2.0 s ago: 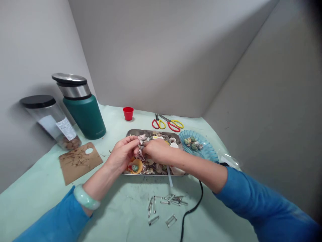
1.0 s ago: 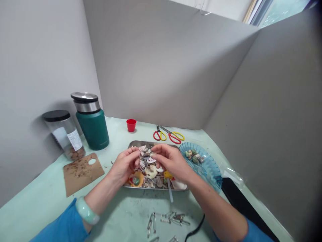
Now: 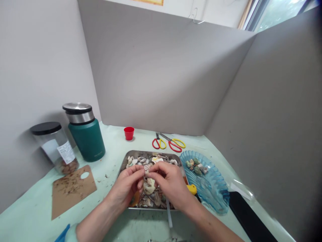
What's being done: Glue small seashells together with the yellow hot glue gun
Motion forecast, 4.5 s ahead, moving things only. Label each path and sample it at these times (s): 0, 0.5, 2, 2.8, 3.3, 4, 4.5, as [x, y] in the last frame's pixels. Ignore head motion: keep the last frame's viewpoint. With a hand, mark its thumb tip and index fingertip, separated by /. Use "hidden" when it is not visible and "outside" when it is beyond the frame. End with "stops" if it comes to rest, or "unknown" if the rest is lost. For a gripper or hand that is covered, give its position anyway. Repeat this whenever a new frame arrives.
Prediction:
speckled seashell cluster: [146, 170] [148, 169] [147, 172] [148, 172] [150, 176] [148, 174] [150, 176]
small pale seashell: [147, 174] [148, 174] [152, 173] [154, 175] [154, 179] hidden hidden
left hand: [146, 168]/[145, 172] [147, 169]/[146, 173] [144, 174]/[143, 174] [144, 172]/[145, 173] [149, 175]/[149, 179] [148, 174]/[144, 180] [148, 175]/[146, 181]
right hand: [149, 173]/[148, 175] [150, 174]/[153, 173] [156, 174]/[152, 173] [158, 175]/[156, 179] [158, 180]/[156, 183] [157, 179]/[150, 171] [153, 180]/[152, 179]

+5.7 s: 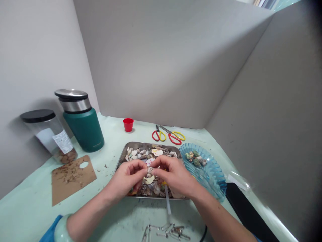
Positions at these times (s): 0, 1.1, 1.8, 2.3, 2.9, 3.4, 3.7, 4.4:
yellow hot glue gun: [165, 182] [165, 182] [165, 182] [165, 182] [165, 182] [167, 172] [169, 172] [181, 157]
speckled seashell cluster: [149, 169] [149, 168] [148, 164] [146, 162] [150, 164] [145, 163] [141, 160] [143, 162]
left hand: [149, 168]/[146, 174] [149, 167]/[146, 173] [146, 164]/[145, 170] [145, 162]/[143, 168] [147, 167]/[145, 174] [144, 162]/[143, 167] [141, 158]/[139, 162] [142, 160]/[141, 163]
right hand: [153, 172]/[150, 170] [154, 170]/[151, 165] [157, 168]/[151, 165] [169, 174]/[170, 168] [157, 167]/[153, 166] [170, 172]/[172, 170] [179, 176]/[177, 171] [177, 169]/[170, 168]

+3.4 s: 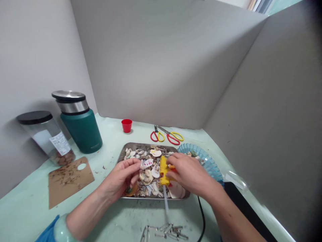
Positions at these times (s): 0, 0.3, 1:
yellow hot glue gun: [165, 172] [167, 172] [179, 157]
right hand: [168, 173]/[170, 170] [177, 177]/[176, 172] [174, 169]/[167, 168]

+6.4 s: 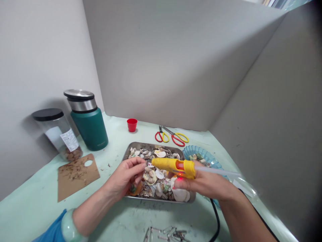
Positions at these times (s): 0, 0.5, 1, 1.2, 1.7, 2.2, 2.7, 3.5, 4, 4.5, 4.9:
yellow hot glue gun: [177, 167] [176, 168] [176, 168] [177, 168] [173, 172] [169, 176] stops
right hand: [173, 183]/[174, 186] [173, 185]/[171, 186] [172, 185]/[170, 184] [173, 184]/[173, 185] [178, 180]/[180, 173] [156, 178]/[157, 178] [155, 165]/[153, 164] [153, 165]/[149, 164] [155, 164]/[149, 166] stops

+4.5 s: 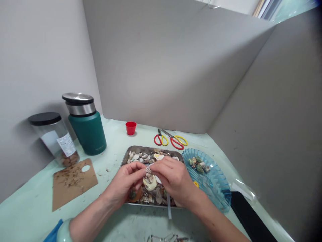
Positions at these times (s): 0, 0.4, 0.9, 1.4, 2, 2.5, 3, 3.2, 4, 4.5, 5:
speckled seashell cluster: [148, 169] [148, 169] [144, 164] [149, 166] [152, 166] [152, 168] [155, 165] [156, 165] [154, 166] [154, 167] [154, 169]
left hand: [148, 168]/[147, 173] [149, 168]/[147, 173] [144, 165]/[143, 166] [148, 169]/[145, 170] [148, 167]/[149, 168] [148, 169]/[148, 173] [151, 171]/[150, 170] [150, 169]/[149, 176] [151, 170]/[148, 170] [151, 171]/[152, 166] [153, 172]/[153, 170]
right hand: [156, 170]/[149, 172] [156, 170]/[149, 172] [160, 167]/[155, 166] [155, 173]/[154, 178] [161, 168]/[157, 172] [159, 172]/[155, 174] [162, 168]/[161, 172] [164, 168]/[163, 172] [163, 171]/[160, 175] [163, 169]/[159, 174] [162, 170]/[156, 170]

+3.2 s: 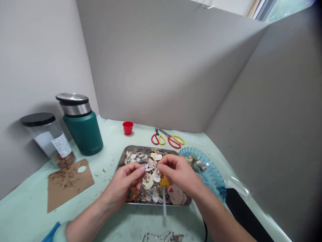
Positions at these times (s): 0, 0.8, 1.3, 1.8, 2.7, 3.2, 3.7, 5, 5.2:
speckled seashell cluster: [151, 164] [150, 165] [150, 166] [150, 168] [156, 168] [189, 161] [173, 173] [184, 147] [192, 154]
left hand: [145, 168]/[145, 175] [147, 169]/[144, 169] [147, 170]/[148, 165] [148, 171]/[150, 169] [151, 178]/[152, 170] [151, 175]/[150, 173] [152, 181]/[153, 174] [147, 172]/[150, 170] [148, 174]/[150, 173]
right hand: [159, 167]/[159, 171] [158, 170]/[156, 174] [159, 168]/[155, 172] [158, 168]/[152, 169] [162, 167]/[162, 172] [195, 158]/[193, 159] [178, 171]/[176, 174] [187, 147]/[185, 146] [192, 152]/[191, 152]

